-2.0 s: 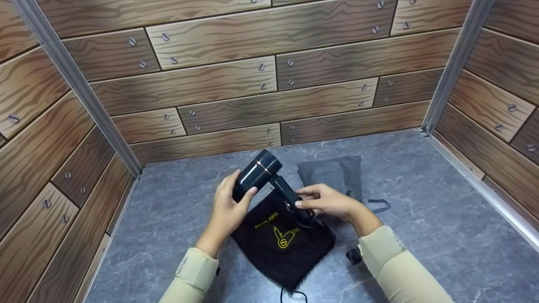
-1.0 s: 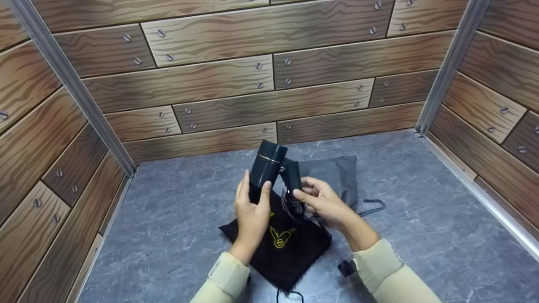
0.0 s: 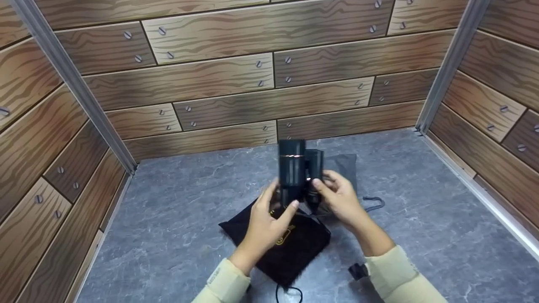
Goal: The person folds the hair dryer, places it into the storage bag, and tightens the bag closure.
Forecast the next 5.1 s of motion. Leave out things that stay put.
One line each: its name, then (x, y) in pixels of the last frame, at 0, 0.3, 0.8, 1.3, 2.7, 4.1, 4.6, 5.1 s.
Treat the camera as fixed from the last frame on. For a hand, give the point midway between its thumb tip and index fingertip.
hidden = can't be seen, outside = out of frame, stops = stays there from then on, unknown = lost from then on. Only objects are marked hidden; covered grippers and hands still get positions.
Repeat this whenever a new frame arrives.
dark green folding hair dryer: (300, 173) (320, 169) (323, 175) (317, 180) (302, 210) (298, 213) (296, 208) (293, 202)
black drawstring bag with yellow print: (278, 237) (278, 237) (272, 225) (263, 215) (251, 207) stops
left hand: (296, 195) (309, 246) (300, 253) (283, 216) (280, 196) (292, 200) (292, 201) (284, 197)
right hand: (320, 181) (338, 179) (342, 184) (339, 189) (324, 212) (311, 212) stops

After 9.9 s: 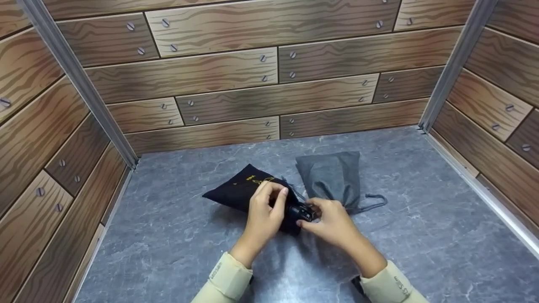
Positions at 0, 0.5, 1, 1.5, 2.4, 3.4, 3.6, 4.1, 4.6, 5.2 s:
dark green folding hair dryer: (299, 210) (297, 209) (297, 210) (296, 210) (294, 219) (283, 213) (283, 213) (285, 214) (286, 205) hidden
black drawstring bag with yellow print: (253, 194) (252, 196) (256, 199) (262, 200) (266, 201) (263, 201) (265, 202) (269, 200) (278, 193) (283, 186)
left hand: (294, 194) (294, 195) (297, 197) (297, 194) (293, 193) (264, 190) (265, 190) (272, 194) (286, 198) (283, 204)
right hand: (308, 215) (308, 213) (307, 206) (308, 208) (307, 223) (308, 211) (308, 211) (313, 206) (312, 204) (319, 202)

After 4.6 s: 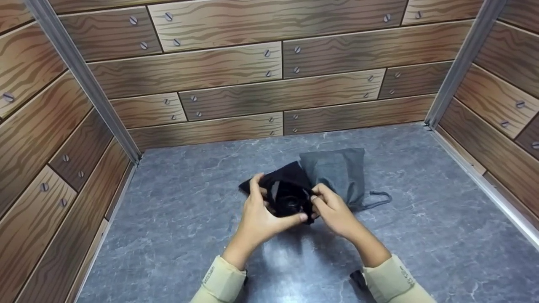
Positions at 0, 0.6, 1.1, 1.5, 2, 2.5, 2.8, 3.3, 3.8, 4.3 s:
black drawstring bag with yellow print: (281, 189) (287, 183) (288, 187) (289, 187) (293, 188) (296, 186) (296, 180) (294, 175) (294, 177) (294, 183)
left hand: (290, 195) (287, 201) (282, 206) (286, 241) (281, 233) (269, 226) (254, 210) (234, 203) (221, 208) (228, 214)
right hand: (316, 201) (323, 199) (328, 198) (329, 199) (340, 203) (352, 204) (356, 200) (368, 193) (377, 197) (375, 209)

